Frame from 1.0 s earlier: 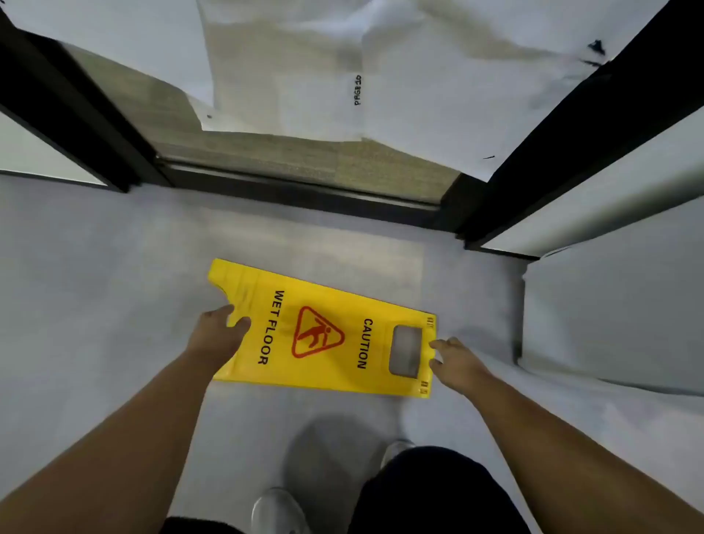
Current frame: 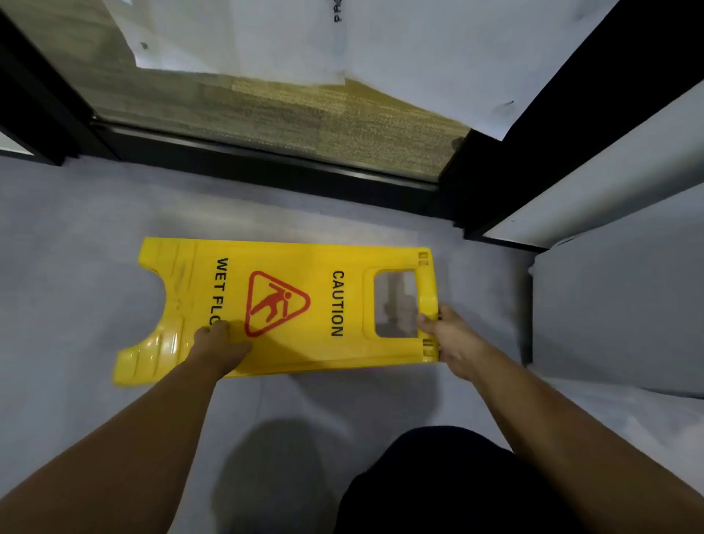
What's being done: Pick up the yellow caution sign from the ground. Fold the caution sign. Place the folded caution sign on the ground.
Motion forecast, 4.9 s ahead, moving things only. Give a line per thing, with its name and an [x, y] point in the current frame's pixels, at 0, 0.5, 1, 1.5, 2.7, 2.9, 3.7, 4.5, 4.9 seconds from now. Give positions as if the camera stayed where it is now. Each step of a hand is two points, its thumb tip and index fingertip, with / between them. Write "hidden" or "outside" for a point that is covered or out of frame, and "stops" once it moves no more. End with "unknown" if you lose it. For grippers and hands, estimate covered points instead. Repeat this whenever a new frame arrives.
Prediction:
yellow wet floor caution sign: [286, 306] [269, 221] [260, 146] [270, 111] [228, 110] [280, 166] hidden hidden hidden
left hand: [249, 343]/[223, 327] [227, 134]/[204, 104] [158, 64]/[146, 54] [133, 8]/outside unknown
right hand: [417, 318]/[418, 313] [385, 97]/[375, 63] [362, 97]/[384, 69] [397, 54]/[445, 4] [574, 43]/[467, 93] [563, 74]/[468, 149] unknown

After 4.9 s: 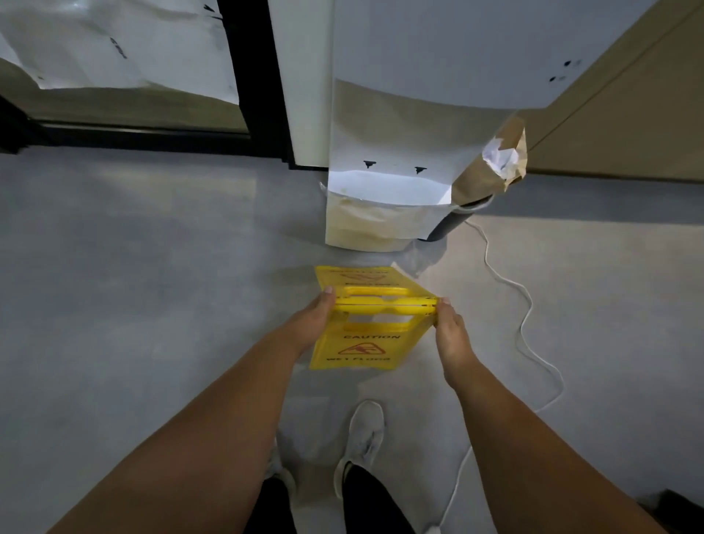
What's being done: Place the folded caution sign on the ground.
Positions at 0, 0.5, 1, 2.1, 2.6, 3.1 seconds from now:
yellow wet floor caution sign: [371, 322] [385, 320] [382, 322] [383, 324] [382, 326] [383, 334]
left hand: [335, 279]/[332, 294] [352, 282]/[349, 296] [345, 282]/[340, 303] [345, 285]/[341, 306] [349, 295]/[343, 291] [351, 296]/[336, 284]
right hand: [444, 297]/[433, 302] [451, 291]/[442, 297] [439, 294]/[447, 284] [441, 297]/[448, 286] [437, 296]/[454, 285] [442, 301]/[448, 292]

